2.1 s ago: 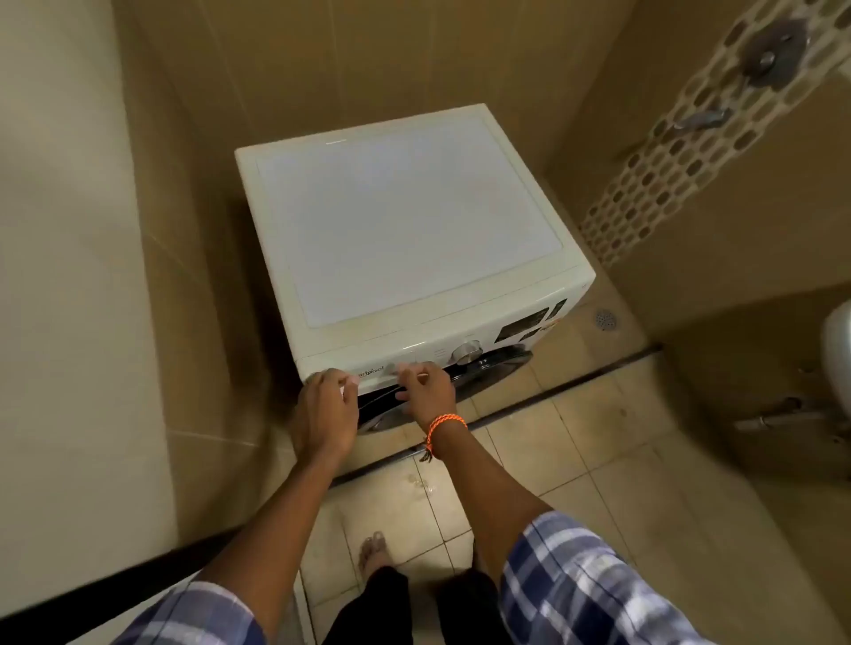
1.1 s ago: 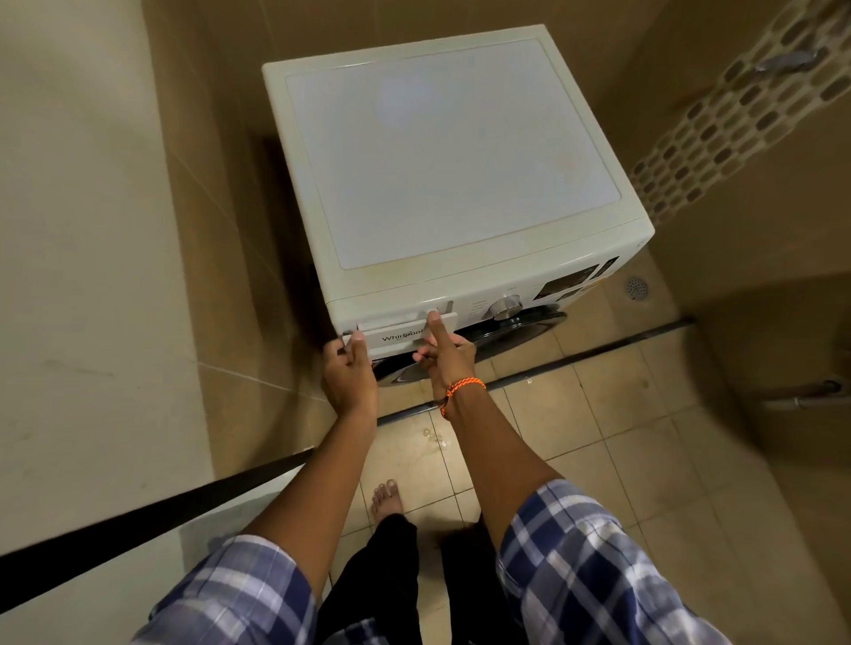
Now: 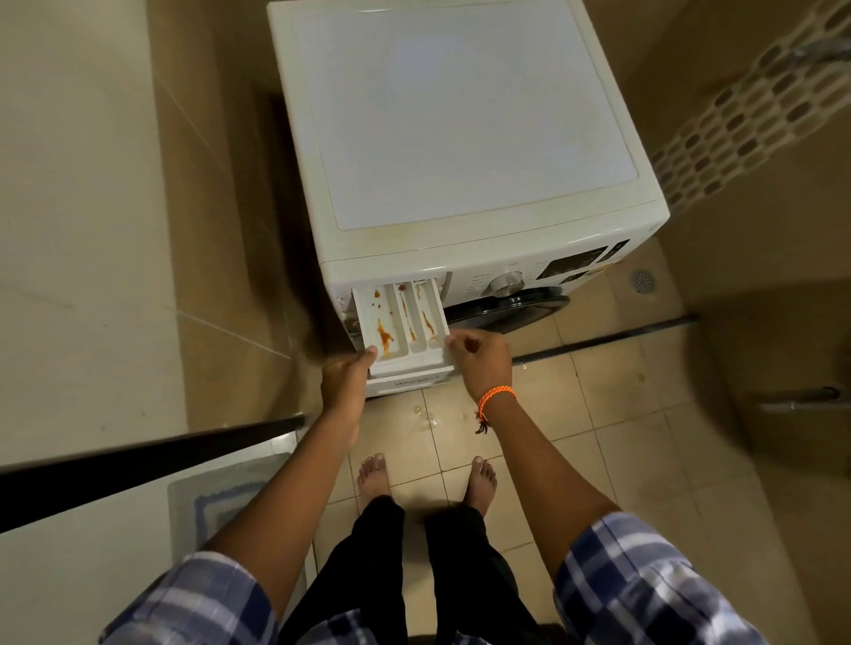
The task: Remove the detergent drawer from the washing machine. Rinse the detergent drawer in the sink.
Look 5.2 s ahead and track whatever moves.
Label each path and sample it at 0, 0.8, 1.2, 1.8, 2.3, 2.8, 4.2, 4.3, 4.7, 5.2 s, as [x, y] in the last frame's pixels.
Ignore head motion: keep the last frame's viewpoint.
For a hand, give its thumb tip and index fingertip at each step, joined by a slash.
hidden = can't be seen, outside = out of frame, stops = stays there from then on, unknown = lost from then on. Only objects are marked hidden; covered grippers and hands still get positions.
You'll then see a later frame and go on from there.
white detergent drawer: [403, 326] [402, 345] [427, 379] [622, 380] outside outside outside outside outside outside
left hand: [374, 349]/[375, 351] [368, 336]/[384, 337] [390, 379]/[401, 373] [580, 363]/[590, 356] outside/[844, 375] outside outside outside outside outside
right hand: [450, 342]/[448, 335] [441, 329]/[428, 294] [467, 375]/[480, 329] [673, 396]/[660, 375] outside outside outside outside outside outside

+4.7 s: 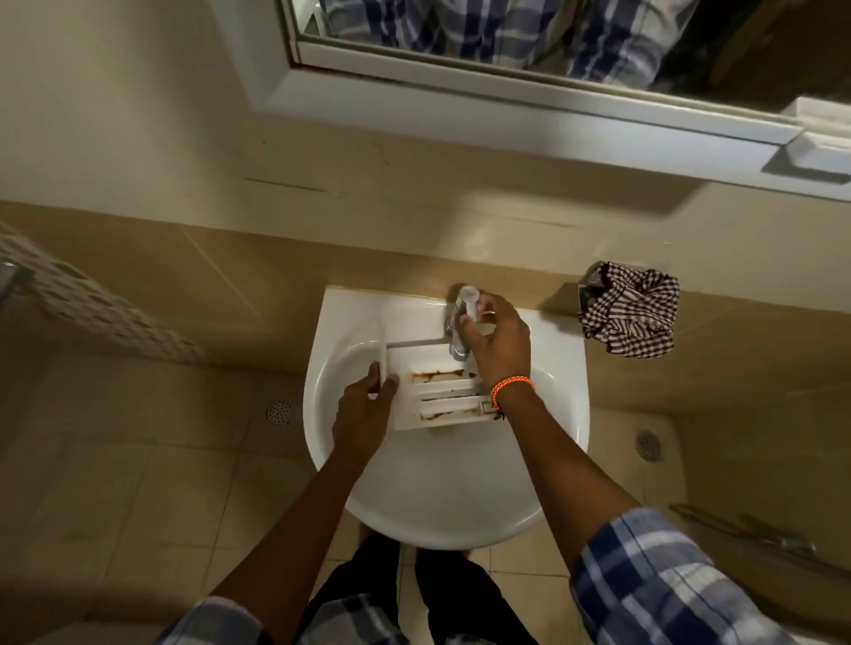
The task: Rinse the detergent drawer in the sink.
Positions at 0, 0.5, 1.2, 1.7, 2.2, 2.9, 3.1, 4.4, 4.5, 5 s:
white detergent drawer: [440, 390] [442, 390] [447, 391] [449, 400] [449, 396] [446, 397] [444, 391] [452, 378] [452, 375] [458, 376]
left hand: [393, 373]/[391, 370] [394, 370]/[395, 369] [395, 381]/[393, 378] [398, 389]/[393, 387] [388, 388]/[384, 386] [403, 392]/[372, 357] [389, 380]/[373, 362] [413, 359]/[392, 338] [415, 354]/[394, 337] [422, 358]/[402, 336]
right hand: [465, 317]/[476, 301] [476, 311]/[479, 292] [454, 370]/[461, 371] [453, 383]/[454, 386] [416, 392]/[413, 386] [416, 383]/[411, 385] [464, 372]/[460, 376] [465, 364]/[460, 367] [459, 361]/[452, 364] [466, 369]/[460, 369]

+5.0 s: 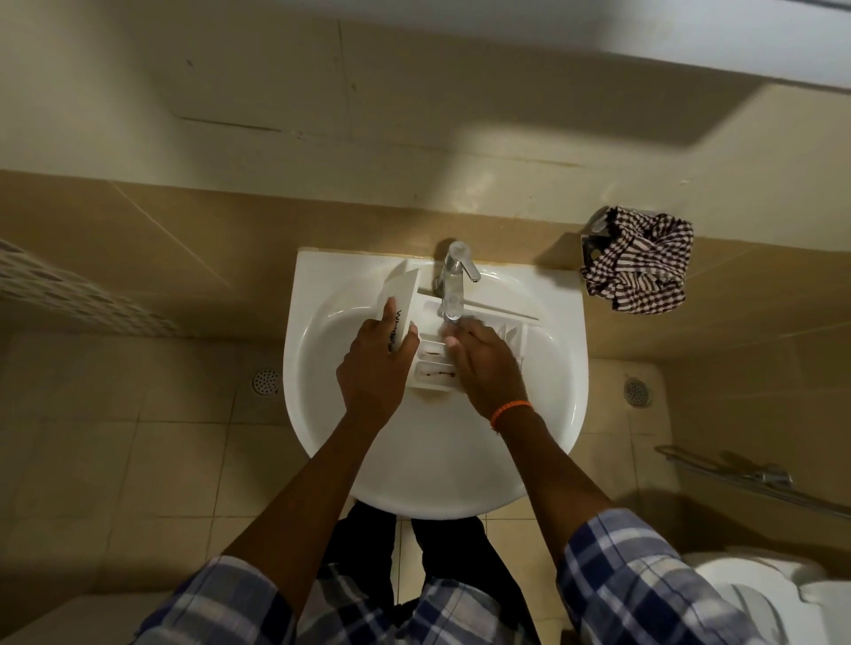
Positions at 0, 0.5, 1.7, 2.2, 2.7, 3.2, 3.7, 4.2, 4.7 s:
white detergent drawer: [451, 343] [455, 347] [447, 347] [446, 347] [432, 368] [415, 382] [432, 358] [461, 372] [448, 365]
left hand: [410, 325]/[387, 302] [408, 329]/[386, 303] [396, 328]/[376, 307] [396, 327]/[378, 311] [379, 357]/[359, 344] [376, 373]/[355, 325] [420, 367]/[453, 319] [399, 347]/[414, 301] [370, 359]/[373, 370]
right hand: [458, 335]/[452, 334] [476, 340]/[469, 340] [471, 339]/[467, 338] [442, 341]/[446, 340] [424, 367]/[418, 362] [440, 357]/[442, 334] [446, 378]/[477, 296] [506, 384]/[551, 357] [514, 378]/[527, 377]

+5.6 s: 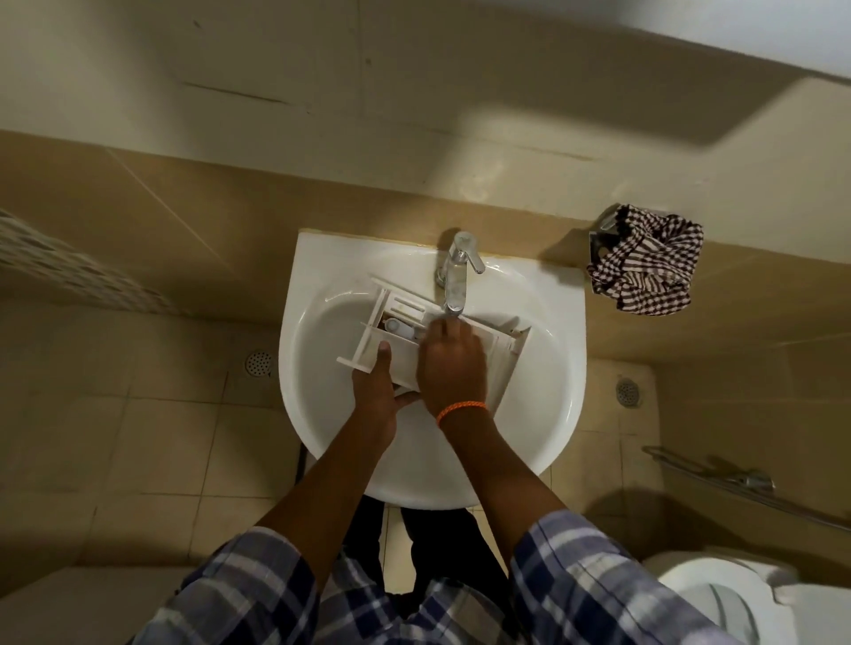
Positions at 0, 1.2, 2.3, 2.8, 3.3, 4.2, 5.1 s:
white detergent drawer: [432, 346] [435, 350] [448, 352] [440, 350] [423, 348] [437, 314] [434, 320]
left hand: [388, 346]/[385, 343] [395, 349]/[393, 352] [408, 353]/[408, 349] [396, 345]/[401, 349] [372, 333]/[372, 337] [372, 287]/[387, 298] [369, 298]/[375, 303]
right hand: [426, 337]/[436, 331] [453, 324]/[432, 319] [427, 352]/[418, 314] [458, 336]/[455, 329] [470, 331]/[447, 321] [428, 337]/[427, 299] [424, 344]/[426, 310]

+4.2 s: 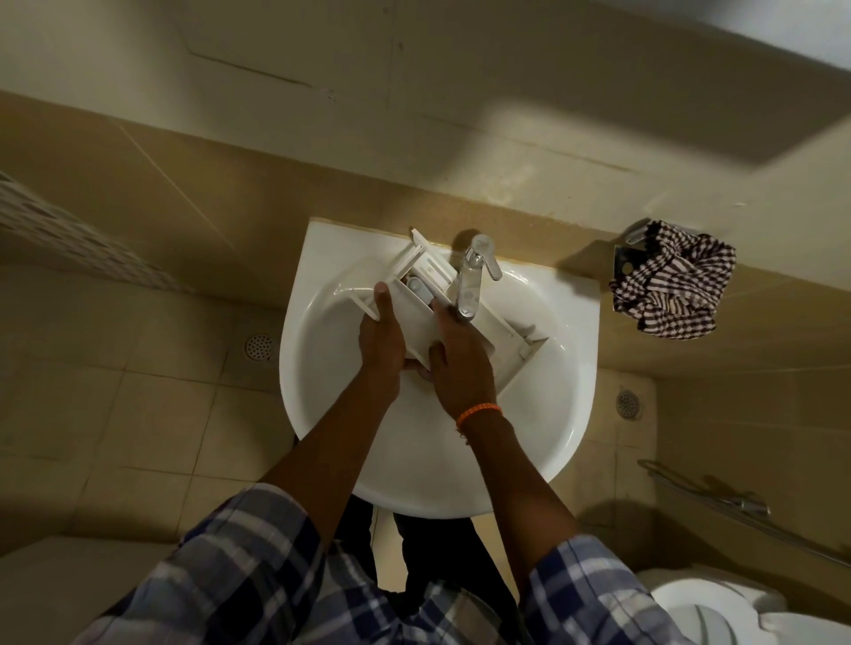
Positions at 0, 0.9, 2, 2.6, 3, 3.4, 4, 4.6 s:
white detergent drawer: [447, 318] [443, 324] [444, 326] [446, 350] [454, 375] [454, 367] [441, 336] [446, 317]
left hand: [381, 285]/[396, 297] [377, 296]/[383, 301] [378, 300]/[388, 306] [378, 339]/[389, 344] [390, 380]/[422, 387] [385, 364]/[416, 369] [374, 334]/[372, 333] [385, 282]/[394, 292]
right hand: [435, 341]/[437, 301] [431, 348]/[435, 313] [451, 364]/[457, 338] [458, 372]/[444, 344] [465, 362]/[463, 369] [447, 360]/[425, 355] [465, 350]/[452, 340] [463, 354]/[453, 319]

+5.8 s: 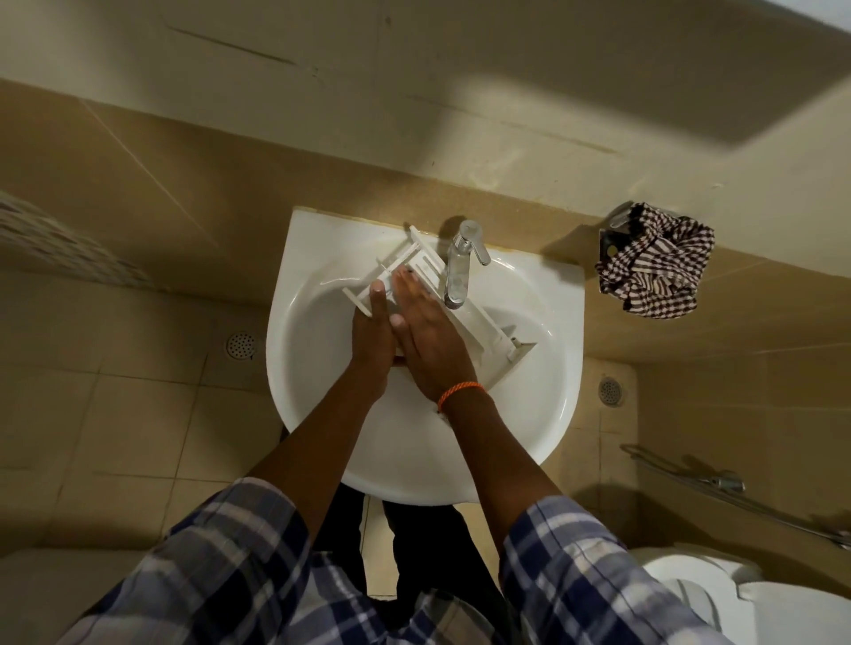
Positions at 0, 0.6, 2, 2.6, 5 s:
white detergent drawer: [436, 314] [433, 315] [432, 352] [412, 349] [447, 388]
left hand: [377, 281]/[393, 282] [374, 282]/[386, 285] [367, 350]/[384, 358] [344, 344]/[350, 349] [428, 449]/[433, 391]
right hand: [401, 311]/[404, 273] [424, 341]/[424, 300] [457, 350]/[457, 340] [474, 315]/[460, 311] [474, 343]/[485, 355]

